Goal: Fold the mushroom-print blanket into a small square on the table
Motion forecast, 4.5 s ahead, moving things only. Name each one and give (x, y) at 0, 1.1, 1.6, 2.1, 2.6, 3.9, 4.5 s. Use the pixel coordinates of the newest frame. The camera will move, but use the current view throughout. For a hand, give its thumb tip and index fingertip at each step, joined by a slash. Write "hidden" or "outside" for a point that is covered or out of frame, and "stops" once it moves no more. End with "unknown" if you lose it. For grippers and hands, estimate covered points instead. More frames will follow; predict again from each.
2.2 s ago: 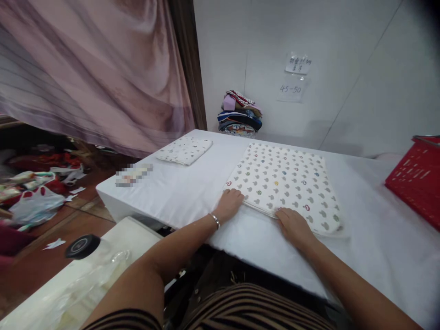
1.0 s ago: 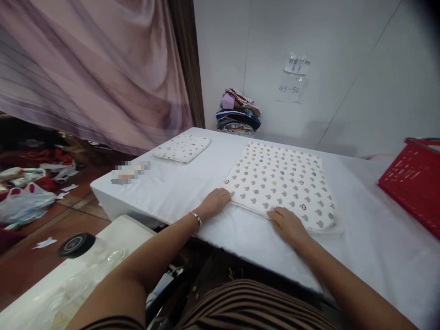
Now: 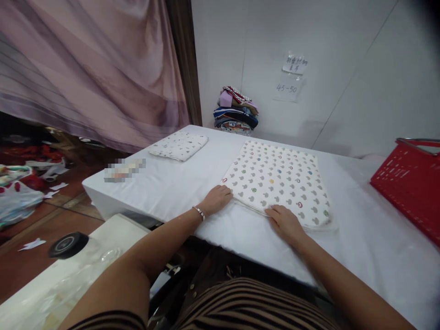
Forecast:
left hand: (231, 196)/(229, 199) (226, 196)/(229, 199) (222, 202)/(226, 203) (222, 201)/(227, 202) (235, 208)/(239, 204) (225, 204)/(227, 199) (218, 199)/(219, 201)
right hand: (272, 216)/(265, 214) (274, 213)/(267, 211) (270, 218)/(265, 219) (259, 214)/(254, 213) stops

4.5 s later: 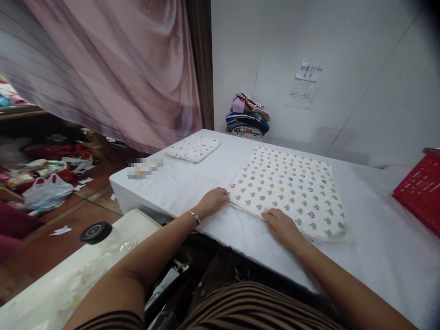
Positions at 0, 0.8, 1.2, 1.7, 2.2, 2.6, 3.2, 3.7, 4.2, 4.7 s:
white mushroom-print blanket: (289, 187) (289, 187) (289, 186) (290, 187) (289, 186) (284, 182) (281, 180) stops
left hand: (229, 200)/(230, 202) (225, 202)/(227, 202) (224, 200)/(226, 202) (216, 203)/(227, 196) (224, 204)/(226, 203) (221, 198)/(227, 197) (247, 212)/(254, 207) (291, 227)/(289, 227) (348, 239)/(338, 238) (343, 234)/(341, 237)
right hand: (270, 221)/(262, 219) (271, 220)/(262, 218) (271, 221)/(263, 219) (271, 219)/(261, 216) (271, 220)/(262, 218) (269, 218)/(263, 217) (265, 217)/(263, 215) (356, 238)/(349, 231) (350, 232)/(348, 237) (348, 234)/(348, 238)

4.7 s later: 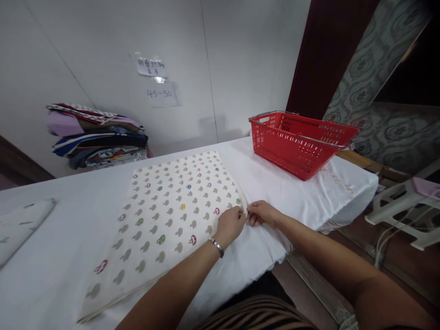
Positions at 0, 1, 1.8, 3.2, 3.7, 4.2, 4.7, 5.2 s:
white mushroom-print blanket: (175, 204) (174, 205) (182, 197) stops
left hand: (243, 214)/(244, 216) (244, 221)/(246, 218) (232, 183)/(232, 188) (226, 173)/(227, 175) (228, 173)/(230, 175) (230, 176)/(233, 178) unknown
right hand: (246, 209)/(247, 213) (238, 192)/(240, 197) (235, 187)/(231, 177) (235, 187)/(232, 179) (235, 187)/(236, 185) (239, 189)/(241, 190) stops

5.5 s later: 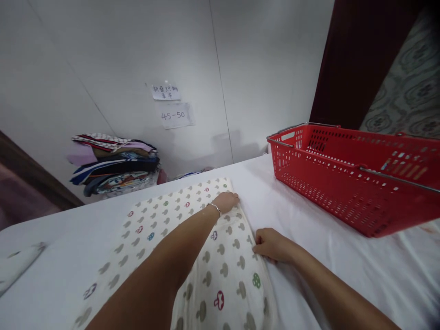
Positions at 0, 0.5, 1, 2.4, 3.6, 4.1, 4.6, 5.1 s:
left hand: (231, 202)/(236, 204) (232, 200)/(234, 202) (226, 202)/(229, 203) (230, 212)/(234, 214) (235, 211)/(242, 206) (234, 209)/(240, 208) (233, 207)/(239, 206) (238, 206)/(242, 206)
right hand: (258, 251)/(259, 248) (258, 251)/(259, 248) (253, 242)/(255, 239) (247, 242)/(249, 247) (253, 242)/(256, 242) (252, 245)/(256, 245) (254, 245)/(256, 246) (256, 243)/(257, 244)

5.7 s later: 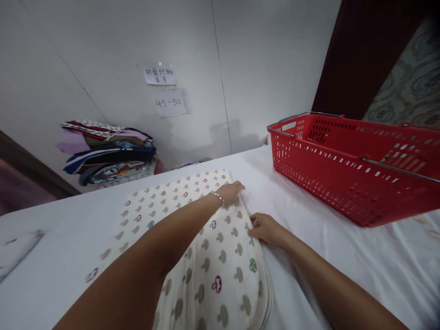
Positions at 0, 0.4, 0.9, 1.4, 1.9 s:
left hand: (234, 198)/(243, 191) (239, 216)/(239, 217) (237, 217)/(242, 211) (237, 213)/(237, 204) (231, 200)/(230, 193)
right hand: (252, 234)/(248, 226) (253, 235)/(250, 231) (252, 235)/(249, 231) (243, 219)/(251, 227) (234, 194)/(238, 197)

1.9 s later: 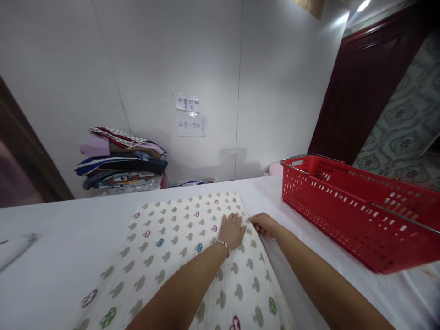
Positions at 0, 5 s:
white mushroom-print blanket: (183, 268) (197, 263)
right hand: (248, 219)/(252, 223) (235, 197)/(235, 195)

